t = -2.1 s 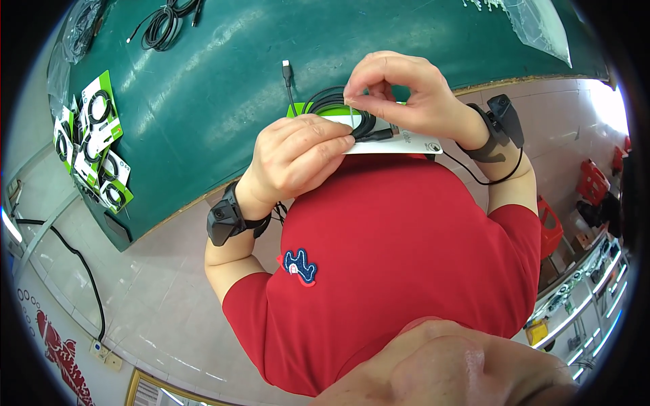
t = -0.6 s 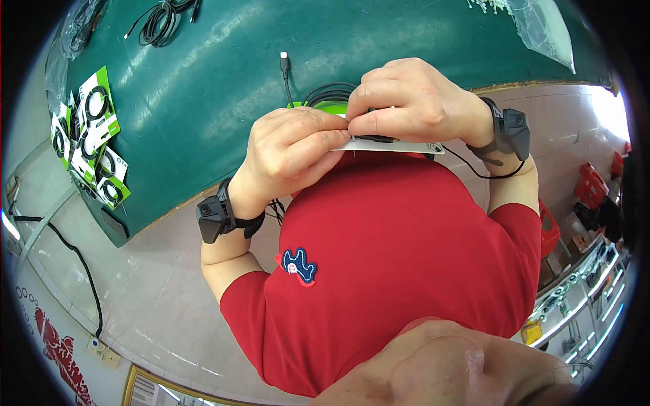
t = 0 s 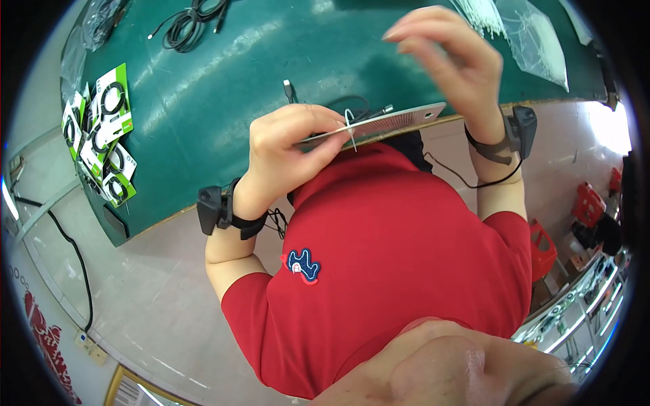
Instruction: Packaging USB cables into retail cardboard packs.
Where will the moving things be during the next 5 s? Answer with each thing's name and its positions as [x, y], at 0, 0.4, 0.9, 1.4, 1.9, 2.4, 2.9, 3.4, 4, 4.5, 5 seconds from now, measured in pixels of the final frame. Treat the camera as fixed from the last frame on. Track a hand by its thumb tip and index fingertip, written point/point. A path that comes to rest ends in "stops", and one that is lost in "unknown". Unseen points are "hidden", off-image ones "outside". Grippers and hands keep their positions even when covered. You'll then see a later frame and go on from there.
green and white cardboard pack card: [374, 125] [353, 147] [351, 97] [347, 96] [352, 103] [351, 73] [330, 64] [347, 75] [363, 110] [369, 121] [358, 126]
coiled black USB cable: [350, 110] hidden hidden hidden hidden hidden hidden hidden [333, 106] [351, 114] [352, 122]
white zip tie: [350, 127] [345, 124] [340, 105] [334, 103] [340, 113] hidden hidden hidden [352, 126] [367, 137] [365, 145]
left hand: [339, 135]/[337, 125] [348, 126]/[337, 121] [332, 102]/[316, 95] [326, 99]/[322, 77] [328, 106]/[333, 96] [298, 89]/[301, 80] [289, 96]/[294, 89] [305, 103]/[311, 97] [344, 152]/[345, 134] [349, 145]/[356, 141] [346, 152]/[354, 151]
right hand: [394, 74]/[392, 56] [364, 131]/[357, 119] [353, 123]/[355, 120] [347, 115]/[349, 111] [350, 126]/[356, 123] [343, 135]/[347, 124] [304, 102]/[299, 104] [322, 114]/[320, 112] [374, 140]/[361, 133] [415, 135]/[407, 127] [384, 149]/[374, 138]

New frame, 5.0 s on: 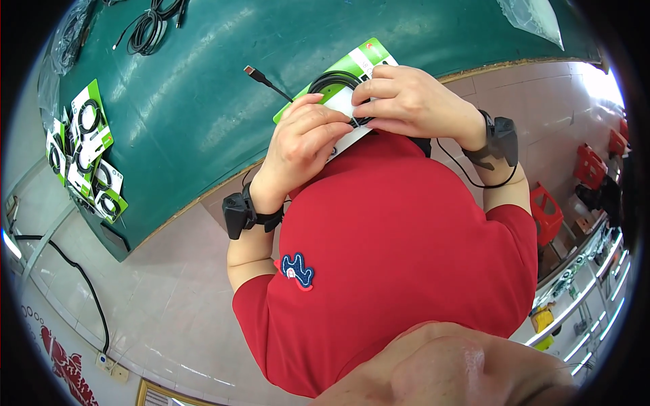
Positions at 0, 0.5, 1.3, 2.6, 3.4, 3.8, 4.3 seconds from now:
green and white cardboard pack card: [345, 101] [344, 101] [343, 105] [341, 128] [346, 133] [357, 126] [359, 121]
coiled black USB cable: [338, 97] [335, 103] [343, 103] [340, 125] [347, 133] stops
white zip tie: [355, 122] [356, 121] [354, 122] [354, 142] [357, 147] stops
left hand: [336, 131]/[344, 129] [325, 107]/[315, 94] [317, 98]/[321, 83] [328, 120]/[322, 103] [333, 125]/[331, 111] stops
right hand: [376, 124]/[364, 113] [371, 124]/[358, 113] [356, 87]/[352, 72] [347, 106]/[339, 95] [358, 115]/[353, 105] [406, 14]/[409, 3] outside

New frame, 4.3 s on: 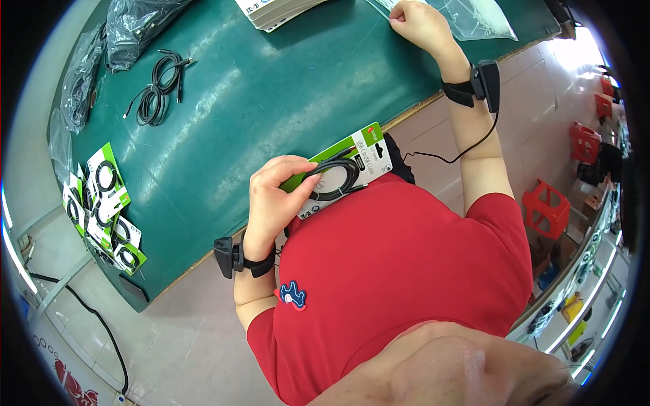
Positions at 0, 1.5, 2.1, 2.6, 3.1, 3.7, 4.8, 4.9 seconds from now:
green and white cardboard pack card: [337, 170] [321, 153] [321, 163] [322, 162] [321, 162] [321, 163] [330, 188] [331, 188]
white zip tie: [341, 192] [294, 134] [295, 135] [295, 134] [294, 133] [294, 133] [338, 200] [339, 201]
white zip tie: hidden [388, 91] [311, 119] [314, 118] [311, 132] [308, 140] [314, 167] [316, 167]
left hand: [314, 177]/[311, 165] [298, 184]/[302, 179] [307, 199]/[309, 190] [306, 200]/[310, 190] [307, 199]/[308, 190] [309, 194]/[306, 193] [317, 182]/[313, 170] [319, 183]/[314, 171]
right hand: [396, 18]/[398, 18] [423, 47]/[406, 44] [304, 86]/[303, 85] [302, 87]/[304, 90] [302, 116]/[305, 116] [298, 125]/[302, 126] [330, 162]/[328, 156] [331, 163]/[328, 157]

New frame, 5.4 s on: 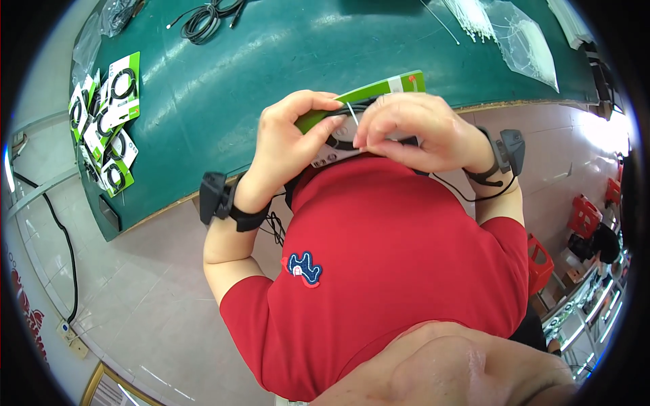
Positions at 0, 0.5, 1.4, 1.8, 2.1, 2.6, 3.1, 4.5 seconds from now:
green and white cardboard pack card: [357, 120] [342, 102] [347, 101] [341, 120] [350, 127] [356, 137] [354, 138] [352, 134]
coiled black USB cable: [347, 126] [350, 120] [352, 120] [342, 122] [349, 128] [357, 138] [354, 138] [352, 135]
white zip tie: [341, 123] [312, 83] [315, 82] [358, 138] [366, 143] [374, 155] [372, 153] [371, 150]
white zip tie: [352, 114] [349, 135] [344, 134] [345, 97] [350, 100] [352, 109] [350, 110] [344, 115]
left hand: [337, 123]/[335, 109] [325, 135]/[331, 129] [321, 134]/[326, 130] [324, 116]/[320, 107] [332, 120]/[328, 108] [338, 129]/[333, 120] stops
right hand: [377, 145]/[380, 139] [353, 145]/[349, 141] [359, 154]/[358, 150] [359, 110]/[353, 108] [357, 108]/[352, 105] [357, 115]/[357, 108] [358, 115]/[359, 108] [356, 122]/[356, 115]

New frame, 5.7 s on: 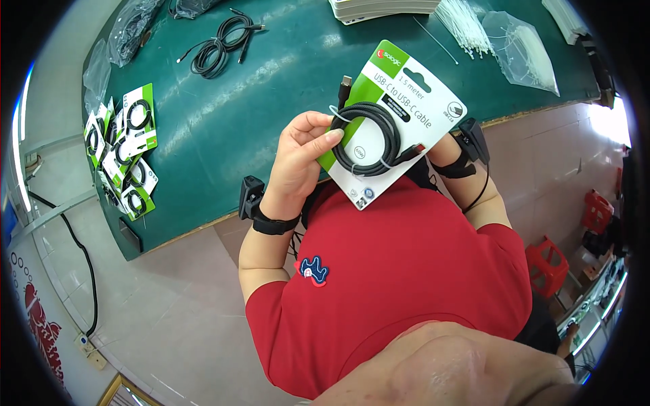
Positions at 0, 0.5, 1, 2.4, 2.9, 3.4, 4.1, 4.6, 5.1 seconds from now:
green and white cardboard pack card: [386, 122] [379, 116] [380, 123] [334, 97] [337, 103] [337, 109] [338, 107] [337, 107] [342, 104]
coiled black USB cable: [366, 138] [359, 134] [357, 138] [341, 106] [343, 112] [342, 117] [343, 113] [343, 111] [348, 108]
white zip tie: [385, 163] [378, 159] [375, 163] [361, 121] [364, 121] [363, 127] [362, 127] [361, 127] hidden
white zip tie: [338, 114] [335, 113] [339, 118] [321, 114] [325, 117] hidden hidden hidden hidden
left hand: [333, 135]/[329, 120] [327, 133]/[323, 116] [328, 136]/[335, 105] [335, 121]/[326, 105] [338, 124]/[331, 105] [334, 116]/[332, 110] [337, 140]/[327, 114] [352, 139]/[344, 132] [352, 138]/[342, 129]
right hand: [386, 132]/[367, 95] [383, 122]/[358, 84] [387, 124]/[365, 84] [351, 87]/[341, 68] [349, 93]/[334, 82] [344, 98]/[328, 89] [373, 132]/[360, 125] [378, 123]/[365, 118] [374, 129]/[370, 116]

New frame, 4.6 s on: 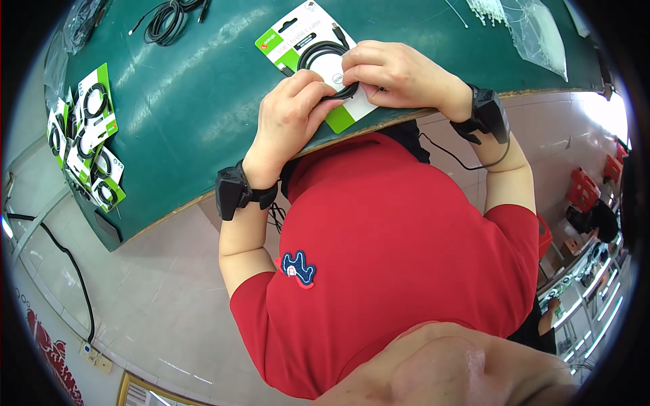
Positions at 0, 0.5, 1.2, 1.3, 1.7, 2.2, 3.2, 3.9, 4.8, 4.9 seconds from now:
green and white cardboard pack card: [320, 66] [326, 62] [325, 58] [324, 58] [326, 58] [325, 58] [325, 56] stops
coiled black USB cable: [328, 70] [333, 67] [334, 62] [333, 63] [333, 61] stops
white zip tie: [350, 89] hidden hidden hidden [358, 68] hidden hidden hidden hidden hidden
left hand: [338, 103]/[329, 95] [339, 102]/[327, 91] [344, 98]/[340, 83] [344, 97]/[340, 83] [342, 99]/[335, 81] [335, 92]/[322, 79] [334, 88]/[330, 78] [336, 87]/[332, 77] unknown
right hand: [371, 84]/[355, 79] [365, 92]/[361, 77] [333, 47]/[316, 35] [335, 48]/[317, 35] [356, 54]/[340, 33] [365, 80]/[358, 61] [368, 76]/[357, 62] [339, 34]/[326, 23] [368, 62]/[358, 57] [367, 61]/[358, 57]

